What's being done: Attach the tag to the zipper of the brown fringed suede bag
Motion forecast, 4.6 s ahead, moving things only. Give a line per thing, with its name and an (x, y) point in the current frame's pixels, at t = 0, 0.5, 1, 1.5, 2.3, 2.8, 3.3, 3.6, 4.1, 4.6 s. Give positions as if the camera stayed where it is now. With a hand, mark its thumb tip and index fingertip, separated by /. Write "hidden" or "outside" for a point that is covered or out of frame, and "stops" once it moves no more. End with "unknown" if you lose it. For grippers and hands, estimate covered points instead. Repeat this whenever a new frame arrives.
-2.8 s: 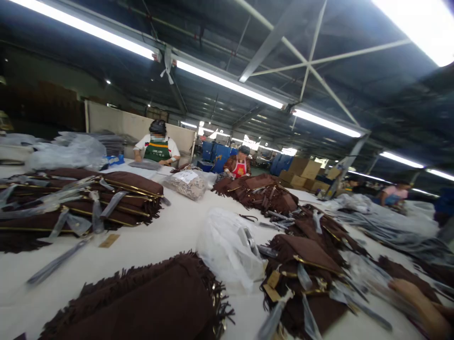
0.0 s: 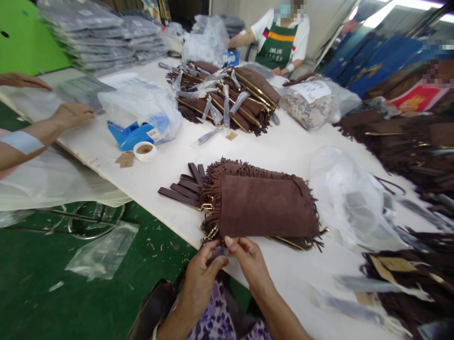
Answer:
clear plastic strap sleeve: (217, 255) (219, 252) (218, 279) (220, 277) (227, 263) (230, 263) (235, 260) (234, 259) (234, 251) (226, 258)
left hand: (224, 256)/(222, 241) (228, 251)/(226, 240) (229, 246)/(229, 252) (230, 244)/(232, 248) (227, 251)/(231, 244) (233, 249)/(235, 250) unknown
right hand: (228, 239)/(228, 248) (234, 242)/(230, 248) (234, 253)/(231, 249) (233, 257)/(230, 260) (241, 257)/(235, 254) (246, 259)/(241, 255) (244, 252)/(239, 244) (242, 251)/(239, 249) (244, 251)/(238, 248) (242, 250)/(234, 245)

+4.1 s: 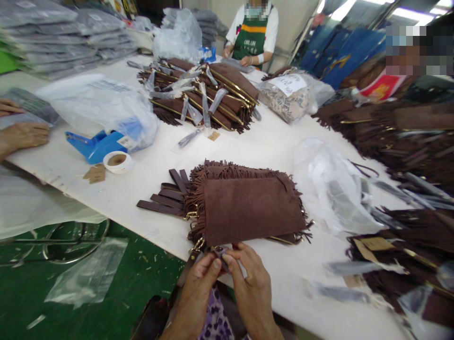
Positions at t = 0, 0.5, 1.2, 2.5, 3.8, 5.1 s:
brown fringed suede bag: (250, 209) (247, 209) (242, 218) stops
clear plastic strap sleeve: (221, 262) (213, 271) (193, 287) (198, 288) (199, 290) (206, 281)
left hand: (221, 260)/(226, 249) (214, 256)/(218, 257) (198, 269)/(204, 282) (202, 275)/(210, 274) (206, 270)/(207, 274) (204, 263)/(208, 254)
right hand: (232, 260)/(226, 257) (229, 260)/(221, 256) (213, 269)/(203, 263) (212, 279)/(210, 268) (215, 274)/(211, 258) (214, 265)/(209, 266)

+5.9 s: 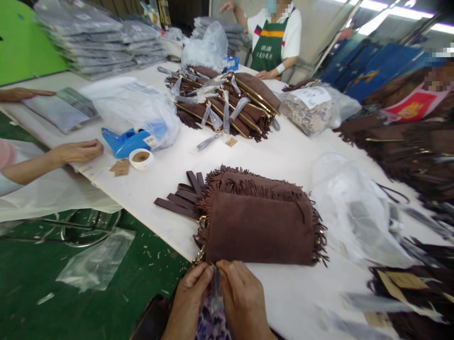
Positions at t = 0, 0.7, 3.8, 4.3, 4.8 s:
brown fringed suede bag: (259, 229) (259, 227) (288, 204) (288, 204) (254, 224)
small piece of clear tape: hidden hidden hidden (413, 266) (334, 271)

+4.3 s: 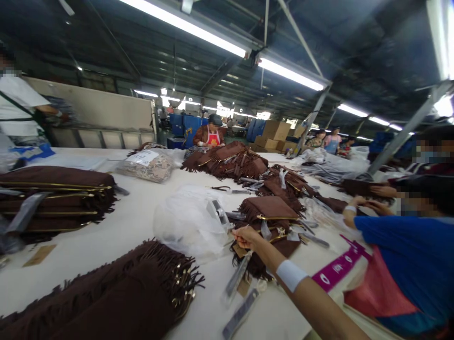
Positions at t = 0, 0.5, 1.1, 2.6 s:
brown fringed suede bag: (117, 307) outside outside outside
small piece of clear tape: (231, 232) (184, 303) outside hidden

